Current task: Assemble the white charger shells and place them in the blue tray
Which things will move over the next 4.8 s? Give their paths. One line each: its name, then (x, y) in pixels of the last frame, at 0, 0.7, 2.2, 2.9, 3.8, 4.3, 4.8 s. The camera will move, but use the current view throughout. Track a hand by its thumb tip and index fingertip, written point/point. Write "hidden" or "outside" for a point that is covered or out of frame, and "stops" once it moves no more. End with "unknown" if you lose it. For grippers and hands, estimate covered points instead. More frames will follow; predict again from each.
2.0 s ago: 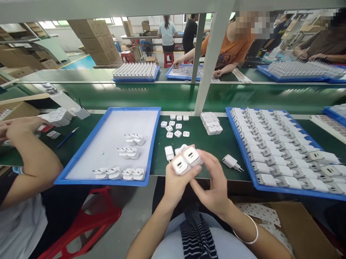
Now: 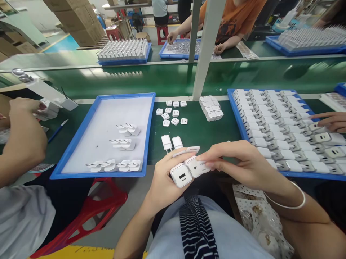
pair of white chargers: (189, 171) (187, 170) (184, 171) (184, 171) (184, 173) (185, 173) (182, 175)
small stack of white charger faceplates: (187, 151) (186, 149) (184, 152) (179, 155) hidden hidden (176, 158)
left hand: (196, 175)/(198, 157) (198, 173)/(199, 156) (195, 176)/(195, 159) (197, 180)/(194, 165) (198, 180)/(193, 171) (197, 179)/(194, 169) (188, 181)/(188, 166)
right hand: (209, 163)/(198, 164) (197, 160)/(194, 168) (192, 164)/(200, 152) (183, 170)/(181, 172) (178, 171)/(179, 175) (180, 170)/(182, 171) (181, 165)/(179, 160)

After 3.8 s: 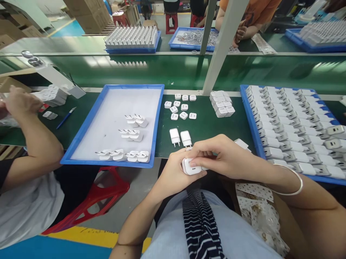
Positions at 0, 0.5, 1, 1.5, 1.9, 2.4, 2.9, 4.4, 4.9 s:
pair of white chargers: (195, 165) (195, 166) (191, 168) (90, 133) (107, 139) (108, 143) stops
pair of white chargers: (180, 137) (180, 137) (180, 137) (180, 137) (180, 137) (180, 137) (177, 138) (171, 132) (181, 153)
small stack of white charger faceplates: hidden hidden (186, 150) (172, 151) (160, 151) (144, 152) (155, 158) (154, 156) (180, 141)
left hand: (209, 173)/(204, 164) (208, 173)/(204, 163) (199, 174)/(199, 159) (131, 126)/(125, 124) (119, 137)/(115, 135) (154, 165)/(159, 152) (169, 166)/(168, 155) (161, 159)/(160, 148) (198, 159)/(196, 141)
right hand: (191, 163)/(192, 167) (191, 163)/(194, 163) (195, 157)/(191, 152) (204, 161)/(203, 166) (209, 148)/(207, 149) (186, 124)/(187, 116) (179, 135)/(182, 129) (169, 138)/(177, 119) (193, 171)/(203, 158)

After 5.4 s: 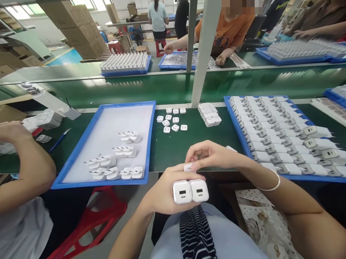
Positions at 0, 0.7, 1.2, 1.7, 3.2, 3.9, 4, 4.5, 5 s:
pair of white chargers: (191, 191) (191, 173) (191, 174) (192, 176) (186, 183) (182, 175) stops
small stack of white charger faceplates: (188, 168) (186, 160) (186, 160) (184, 161) (183, 163) hidden hidden hidden hidden
left hand: (200, 203)/(208, 182) (200, 185)/(200, 173) (201, 187)/(202, 174) (200, 187)/(202, 175) (194, 191)/(200, 174) (195, 186)/(192, 175) (196, 187)/(193, 177) (196, 189)/(194, 182) (196, 187)/(194, 179)
right hand: (190, 171)/(187, 167) (205, 169)/(195, 168) (199, 171)/(187, 168) (200, 170)/(187, 166) (187, 164)/(182, 160) (188, 166)/(177, 163) (184, 171)/(173, 169) (183, 175)/(172, 182) (184, 175)/(173, 176)

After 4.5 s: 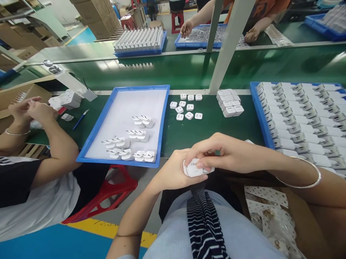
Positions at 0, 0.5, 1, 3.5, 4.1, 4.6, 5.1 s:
pair of white chargers: (198, 167) (199, 166) (199, 167) (141, 107) (150, 103) stops
small stack of white charger faceplates: hidden hidden hidden hidden hidden (192, 149) (201, 153)
left hand: (209, 178)/(206, 172) (208, 177)/(207, 168) (207, 177)/(208, 173) (173, 99)/(169, 96) (184, 156)/(187, 137) (201, 162)/(203, 154) (208, 163)/(209, 158)
right hand: (198, 164)/(185, 169) (199, 163)/(187, 163) (199, 164)/(198, 157) (245, 147)/(251, 133) (245, 143)/(246, 133) (291, 161)/(285, 153) (289, 164)/(283, 145)

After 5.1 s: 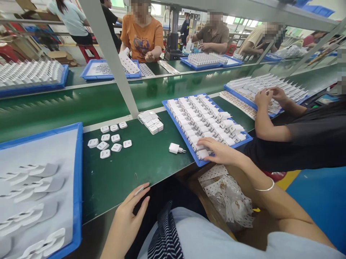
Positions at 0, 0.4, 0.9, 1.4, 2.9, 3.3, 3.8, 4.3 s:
small stack of white charger faceplates: (139, 191) (146, 189) (152, 187) (150, 187) (149, 184) stops
left hand: (149, 199)/(152, 190) (156, 195)/(158, 185) (159, 195)/(164, 186) (158, 195)/(162, 186) (158, 190)/(160, 183) (159, 188)/(161, 181) stops
right hand: (205, 158)/(196, 147) (204, 156)/(194, 145) (204, 157)/(194, 145) (202, 158)/(194, 143) (231, 131)/(221, 120) (231, 131)/(220, 121) (233, 130)/(224, 120) (230, 131)/(227, 117)

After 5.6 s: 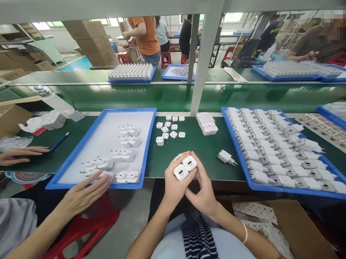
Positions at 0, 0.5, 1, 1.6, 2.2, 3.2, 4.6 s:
pair of white chargers: (185, 168) (187, 198) (183, 188) (184, 190) (185, 191) (186, 191) (187, 196)
small stack of white charger faceplates: (179, 156) (185, 177) (182, 172) (182, 173) (184, 174) hidden (184, 179)
left hand: (195, 170)/(190, 155) (196, 208)/(201, 190) (193, 204)/(195, 184) (192, 200)/(196, 189) (194, 200)/(197, 188) (195, 204)/(192, 193) (196, 209)/(197, 192)
right hand: (186, 183)/(193, 157) (184, 178)/(183, 176) (194, 185)/(187, 182) (189, 189)/(187, 187) (190, 192)/(195, 182) (182, 189)/(184, 192) (183, 183)/(189, 174)

